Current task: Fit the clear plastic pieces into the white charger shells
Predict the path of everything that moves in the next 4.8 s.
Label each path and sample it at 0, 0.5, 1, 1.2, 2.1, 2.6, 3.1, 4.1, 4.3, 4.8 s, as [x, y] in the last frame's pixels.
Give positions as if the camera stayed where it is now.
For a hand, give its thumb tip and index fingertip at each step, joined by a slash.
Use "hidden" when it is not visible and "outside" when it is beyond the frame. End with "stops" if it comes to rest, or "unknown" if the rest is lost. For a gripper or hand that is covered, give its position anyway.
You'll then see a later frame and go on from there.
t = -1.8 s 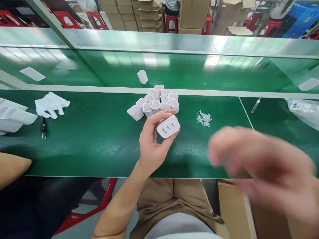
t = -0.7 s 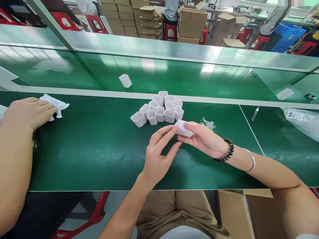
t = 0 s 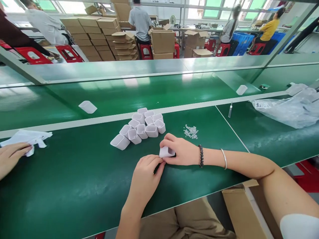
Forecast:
white charger shell: [167, 152] hidden hidden hidden [181, 147] [184, 146] [177, 143] [186, 153] [186, 153] [183, 133]
left hand: [163, 161]/[164, 163] [149, 157]/[150, 158] [145, 155]/[146, 157] [146, 154]/[147, 157] [179, 159]/[178, 145] [181, 157]/[177, 153] [155, 152]/[154, 150] [180, 156]/[181, 143] [181, 157]/[185, 154] [154, 154]/[154, 159]
right hand: [165, 157]/[162, 149] [164, 156]/[165, 154] [164, 152]/[166, 152] [168, 153]/[169, 152] [171, 133]/[177, 145] [171, 142]/[184, 149] [173, 142]/[174, 141] [172, 137]/[182, 152] [172, 139]/[184, 153] [174, 128]/[180, 127]

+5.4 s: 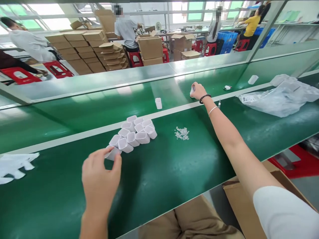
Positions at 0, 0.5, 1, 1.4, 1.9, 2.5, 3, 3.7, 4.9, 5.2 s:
white charger shell: [193, 90] [199, 94] [200, 94] [200, 94] [186, 101] stops
white charger shell: [113, 153] [116, 151] [112, 152] [110, 153] [103, 152] [150, 176] [152, 174] [163, 171] stops
small clear plastic piece: hidden hidden hidden hidden hidden hidden hidden [168, 164] [173, 170] [172, 170]
left hand: [120, 152]/[116, 147] [114, 143]/[110, 142] [117, 149]/[113, 152] [114, 151]/[110, 152] [107, 149]/[102, 153] [147, 175]/[137, 165] [147, 177]/[151, 166] [170, 173]/[163, 164] [170, 175]/[165, 166] [169, 175]/[165, 167]
right hand: [191, 97]/[191, 88] [198, 98]/[198, 89] [200, 96]/[199, 89] [197, 96]/[200, 86] [190, 82]/[189, 72] [189, 130]/[190, 131] [189, 131]/[190, 133] [173, 161]/[170, 165] [174, 169]/[174, 170] [174, 169]/[173, 173]

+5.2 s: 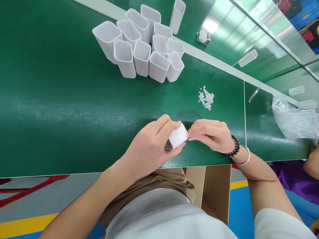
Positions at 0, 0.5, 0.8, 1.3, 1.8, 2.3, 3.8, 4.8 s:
left hand: [180, 140]/[181, 129] [179, 139]/[180, 128] [177, 140]/[180, 130] [176, 140]/[179, 131] [177, 141]/[183, 136] [175, 145]/[179, 135] stops
right hand: [192, 138]/[189, 141] [192, 139]/[188, 140] [190, 139]/[187, 141] [189, 139]/[186, 141] [186, 140]/[187, 140] [188, 143]/[186, 145] [188, 142]/[187, 147] [187, 144]/[187, 149]

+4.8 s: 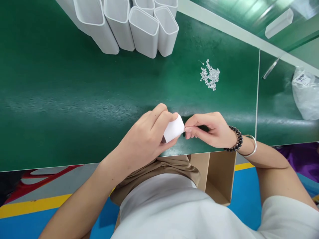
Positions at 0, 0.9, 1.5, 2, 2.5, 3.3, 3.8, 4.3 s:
white charger shell: [173, 128] [170, 125] [178, 119] [181, 119] outside [291, 20] [300, 21] outside
white charger shell: [97, 27] [97, 27] [97, 27] [97, 27] [97, 27] [51, 19] [74, 48] [86, 54]
left hand: [173, 131]/[178, 121] [175, 130]/[179, 120] [177, 127]/[190, 113] [180, 131]/[193, 110] [134, 77]/[116, 25] [65, 23]/[44, 28] [93, 48]/[79, 53] [102, 60]/[89, 55]
right hand: [187, 130]/[187, 136] [186, 128]/[187, 133] [183, 134]/[182, 110] [181, 140]/[185, 115] [256, 27]/[256, 22] [262, 32]/[268, 32] [277, 22]/[274, 29] outside

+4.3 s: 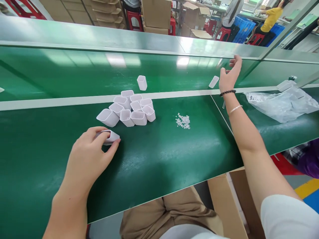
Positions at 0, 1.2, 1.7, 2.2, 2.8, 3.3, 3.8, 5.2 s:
white charger shell: [110, 137] [129, 143] [130, 143] [129, 159] [150, 159] [167, 135] hidden [157, 141]
left hand: [118, 139]/[112, 138] [135, 146]/[132, 130] [136, 151]/[131, 139] [122, 154]/[134, 148] [149, 154]/[156, 152] [169, 130]/[170, 135] unknown
right hand: [221, 67]/[227, 56] [179, 111]/[179, 115] [181, 113]/[178, 115] [180, 114]/[179, 116] [149, 131]/[156, 131] unknown

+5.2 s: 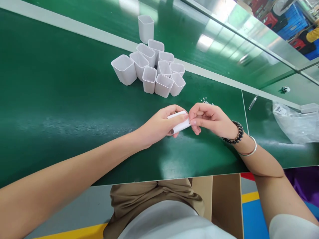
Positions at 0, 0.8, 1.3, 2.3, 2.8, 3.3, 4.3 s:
white charger shell: [179, 121] [179, 123] [180, 125] [178, 123] [179, 124] [178, 123] [214, 61]
left hand: [192, 114]/[188, 120] [191, 117]/[187, 121] [191, 119]/[188, 124] [189, 117]/[185, 123] [190, 117]/[187, 123] [190, 117]/[187, 123] [167, 96]/[167, 85]
right hand: [191, 123]/[192, 123] [191, 125]/[192, 124] [191, 127]/[194, 126] [188, 125]/[194, 124] [190, 124]/[194, 131] [190, 124]/[194, 131] [212, 65]/[218, 58]

